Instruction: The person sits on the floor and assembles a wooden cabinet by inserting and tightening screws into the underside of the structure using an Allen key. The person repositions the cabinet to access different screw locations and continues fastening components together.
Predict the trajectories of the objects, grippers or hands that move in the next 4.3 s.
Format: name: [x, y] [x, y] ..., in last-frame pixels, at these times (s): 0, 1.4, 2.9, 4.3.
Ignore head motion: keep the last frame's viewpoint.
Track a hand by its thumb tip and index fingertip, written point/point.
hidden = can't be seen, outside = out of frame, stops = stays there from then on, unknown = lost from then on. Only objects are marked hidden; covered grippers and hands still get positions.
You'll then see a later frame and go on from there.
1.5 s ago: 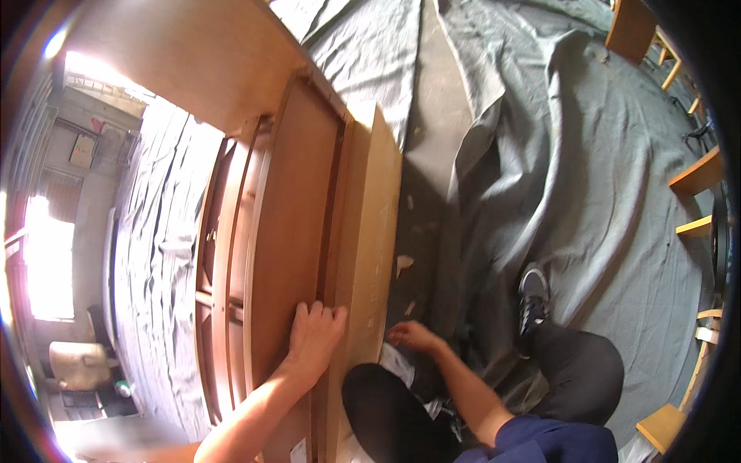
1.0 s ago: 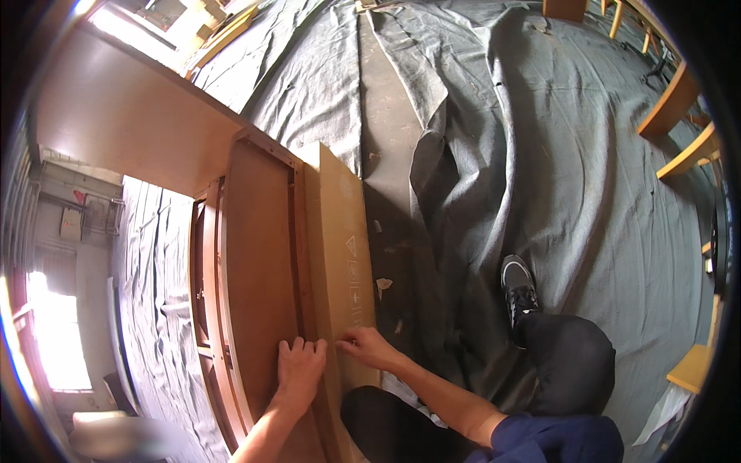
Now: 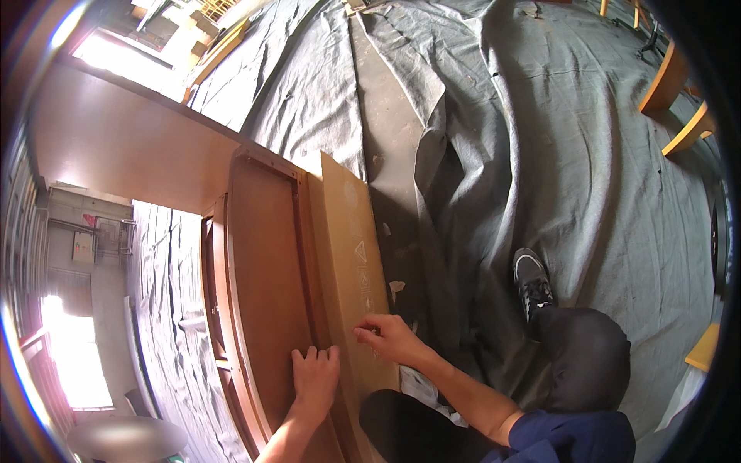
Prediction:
silver Allen key: [366, 330] [394, 300] hidden hidden
left hand: [324, 375]/[330, 353] [328, 372]/[329, 360] [234, 340]/[223, 334] [209, 283]/[203, 286]
right hand: [357, 331]/[357, 330] [382, 301]/[380, 304] [309, 238]/[314, 238] [152, 115]/[156, 109]

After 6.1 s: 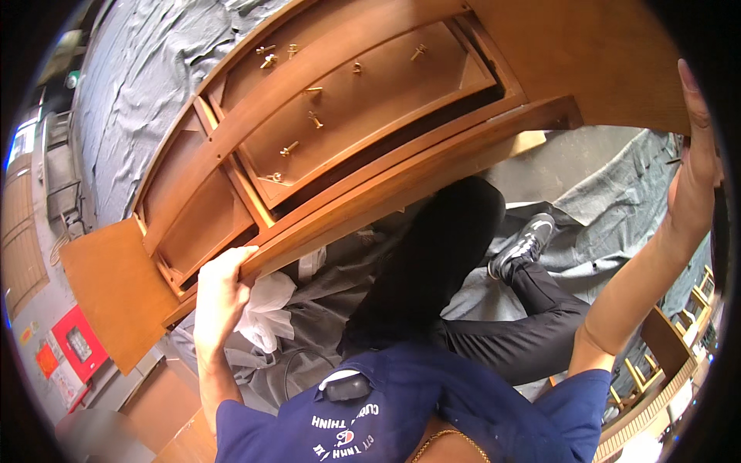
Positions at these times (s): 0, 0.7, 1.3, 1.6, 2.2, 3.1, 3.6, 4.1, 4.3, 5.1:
silver Allen key: [674, 161] [649, 200] [547, 214] [540, 213] [526, 177] [515, 141] [521, 138] [517, 146] [514, 143] [516, 152]
left hand: [250, 277]/[253, 249] [448, 161]/[460, 133] [507, 225]/[528, 199] [513, 234]/[535, 208] [518, 201]/[526, 170] [490, 165]/[492, 158] [490, 148]/[496, 171] [500, 172]/[495, 171] [497, 177]/[483, 168] [488, 153]/[496, 178]

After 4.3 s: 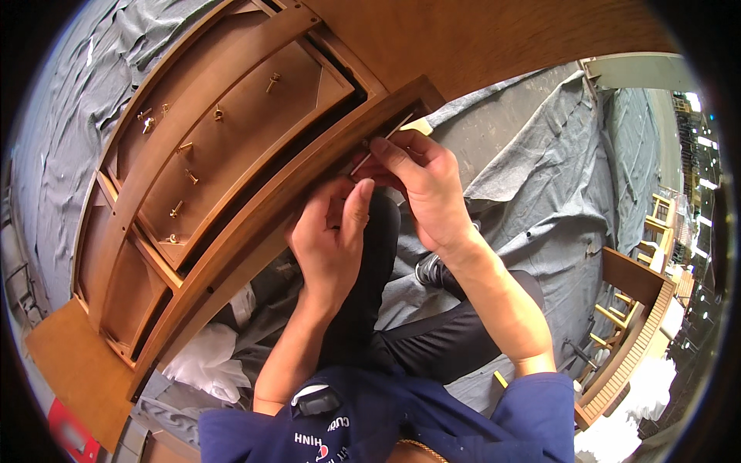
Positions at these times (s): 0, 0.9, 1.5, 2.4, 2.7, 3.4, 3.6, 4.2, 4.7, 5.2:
silver Allen key: [377, 146] [379, 155] [382, 151] [373, 144] [374, 152] [379, 152] [376, 150] [372, 150] [369, 141] [364, 134]
left hand: [366, 187]/[353, 180] [343, 167]/[367, 187] [335, 171]/[363, 188] [340, 177]/[354, 174] [336, 181]/[351, 183] [323, 171]/[358, 192] [330, 174]/[360, 186] [346, 198]/[332, 174] [336, 184]/[333, 161] [306, 165]/[349, 190]
right hand: [382, 138]/[372, 145] [388, 141]/[368, 152] [389, 145]/[365, 149] [373, 147]/[360, 153] [371, 151]/[365, 158] [388, 142]/[362, 150] [381, 147]/[363, 156] [369, 149]/[362, 154] [371, 151]/[363, 160] [376, 148]/[356, 149]

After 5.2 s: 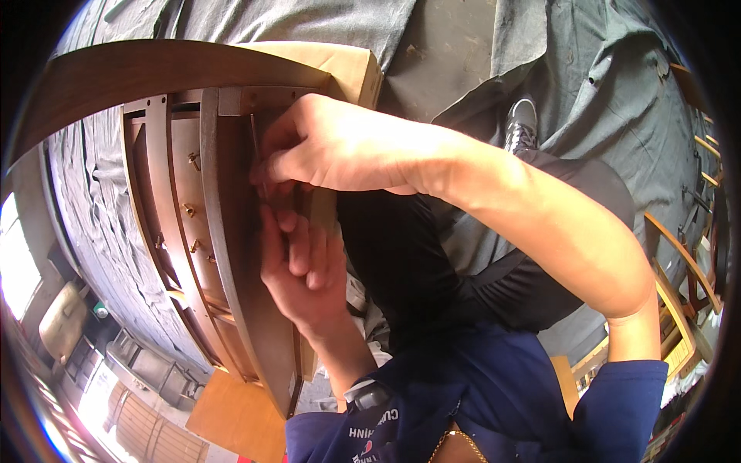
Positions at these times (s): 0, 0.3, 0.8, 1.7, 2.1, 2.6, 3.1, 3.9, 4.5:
silver Allen key: [258, 160] [265, 177] [262, 177] [255, 169] [255, 175] [254, 164] [278, 164] [268, 168] [263, 171]
left hand: [247, 221]/[287, 218] [262, 233]/[281, 205] [236, 238]/[275, 216] [249, 221]/[261, 223] [268, 221]/[277, 200] [244, 227]/[262, 246] [293, 213]/[286, 204] [257, 209]/[272, 199] [244, 238]/[270, 213]
right hand: [261, 176]/[263, 179] [266, 181]/[268, 184] [257, 181]/[259, 189] [251, 187]/[260, 188] [251, 189]/[267, 185] [255, 180]/[262, 173] [257, 175]/[270, 178] [267, 160]/[259, 174] [257, 169]/[251, 184]

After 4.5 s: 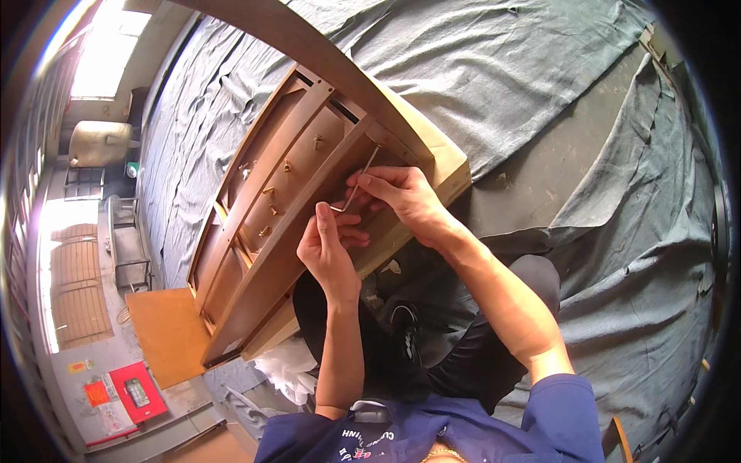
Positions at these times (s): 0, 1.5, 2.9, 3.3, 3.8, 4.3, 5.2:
silver Allen key: [359, 181] [344, 174] [355, 178] [352, 179] [352, 176] [349, 178] [349, 181]
left hand: [319, 205]/[342, 207] [329, 207]/[339, 212] [329, 202]/[332, 202] [332, 210]/[318, 201] [319, 206]/[342, 214] [313, 205]/[331, 210] [338, 214]/[323, 201]
right hand: [358, 176]/[346, 182] [344, 176]/[338, 183] [357, 175]/[344, 182] [352, 176]/[339, 181] [352, 176]/[341, 182] [345, 177]/[344, 184] [337, 182]/[348, 193]

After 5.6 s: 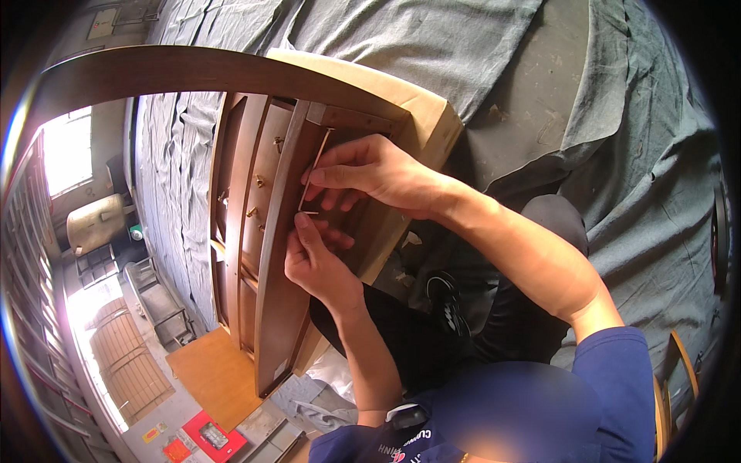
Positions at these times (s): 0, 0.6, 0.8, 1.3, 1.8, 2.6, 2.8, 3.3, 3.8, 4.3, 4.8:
silver Allen key: [313, 172] [318, 174] [320, 172] [323, 171] [332, 174] [323, 175] [325, 175] [329, 180] hidden hidden hidden
left hand: [305, 215]/[320, 219] [314, 236]/[278, 227] [320, 223]/[291, 212] [302, 217]/[325, 204] [311, 222]/[325, 211] [281, 97]/[295, 90] [295, 103]/[309, 86] [298, 106]/[312, 90] [297, 104]/[307, 88] [295, 95]/[307, 86] [306, 86]/[321, 86]
right hand: [310, 178]/[310, 187] [309, 180]/[311, 184] [308, 180]/[316, 188] [311, 180]/[307, 184] [313, 169]/[320, 179] [316, 158]/[312, 172] [318, 160]/[324, 171] [330, 151]/[326, 164] [363, 256]/[361, 251] [488, 216]/[489, 211] [433, 193]/[437, 180]

